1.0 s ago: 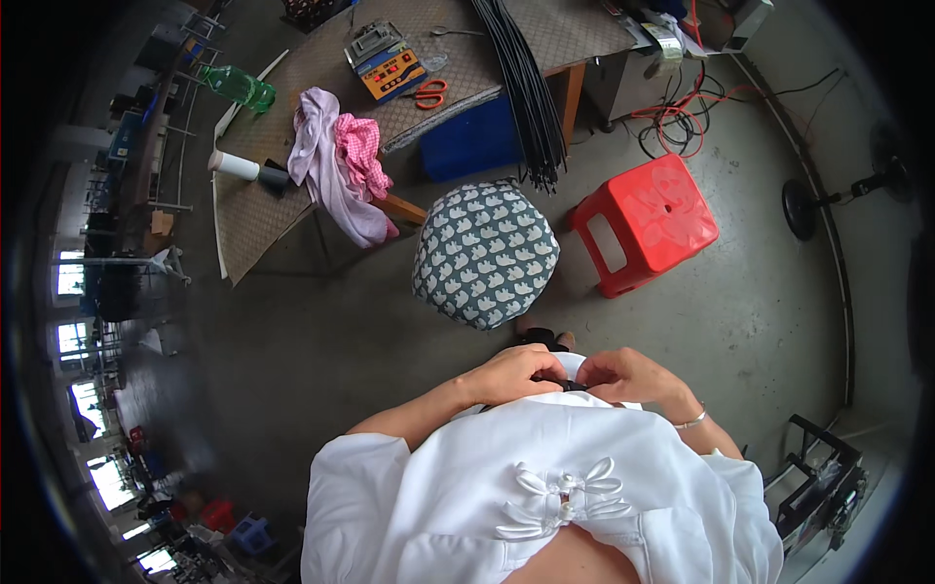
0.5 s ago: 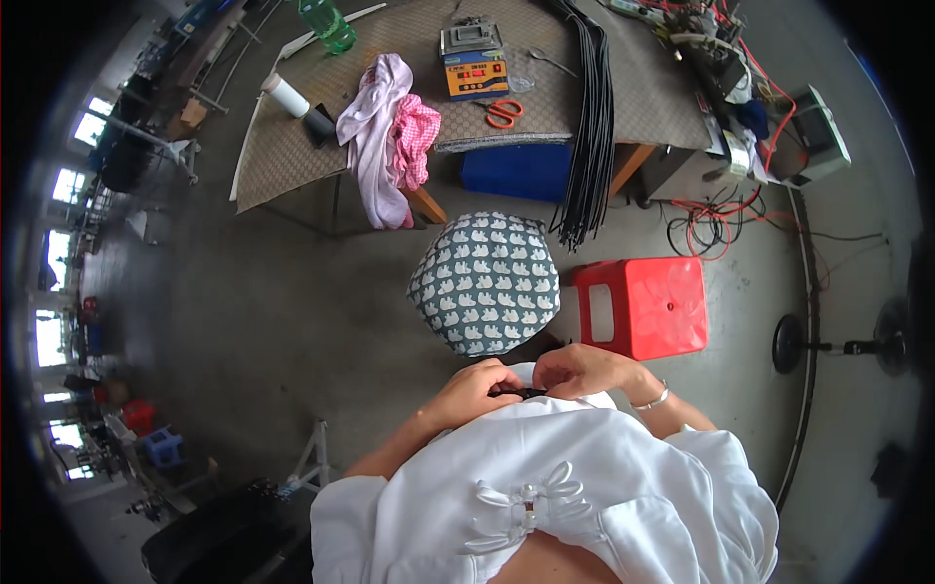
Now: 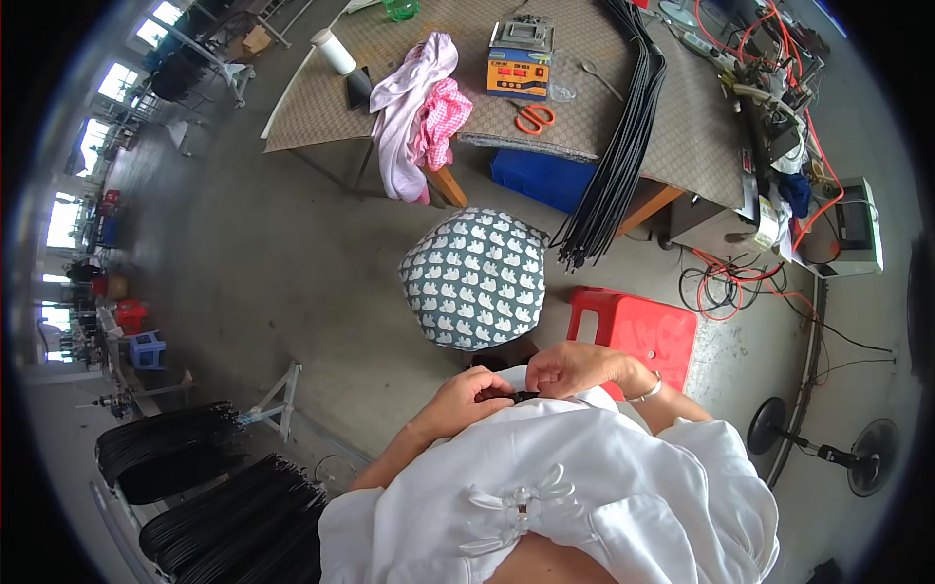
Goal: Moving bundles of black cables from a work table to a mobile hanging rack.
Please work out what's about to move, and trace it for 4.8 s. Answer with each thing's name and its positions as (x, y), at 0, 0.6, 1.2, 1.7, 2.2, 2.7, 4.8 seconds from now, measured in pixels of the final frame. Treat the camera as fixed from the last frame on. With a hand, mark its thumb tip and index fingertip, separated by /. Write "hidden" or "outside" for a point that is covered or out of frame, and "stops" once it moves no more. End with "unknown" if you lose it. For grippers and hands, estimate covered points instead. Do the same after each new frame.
bundle of black cables: (209, 492) (209, 492) (209, 492) (209, 492) (209, 492) (209, 492) (193, 514)
left hand: (509, 405)/(509, 392) (527, 407)/(525, 395) (529, 414)/(524, 401) (510, 427)/(504, 419) (472, 469)/(469, 461) (434, 475)/(437, 462) (162, 515)/(165, 536)
right hand: (545, 395)/(537, 392) (563, 402)/(555, 393) (561, 403)/(553, 395) (540, 407)/(527, 404) (483, 465)/(483, 450) (453, 458)/(451, 450) (147, 529)/(149, 531)

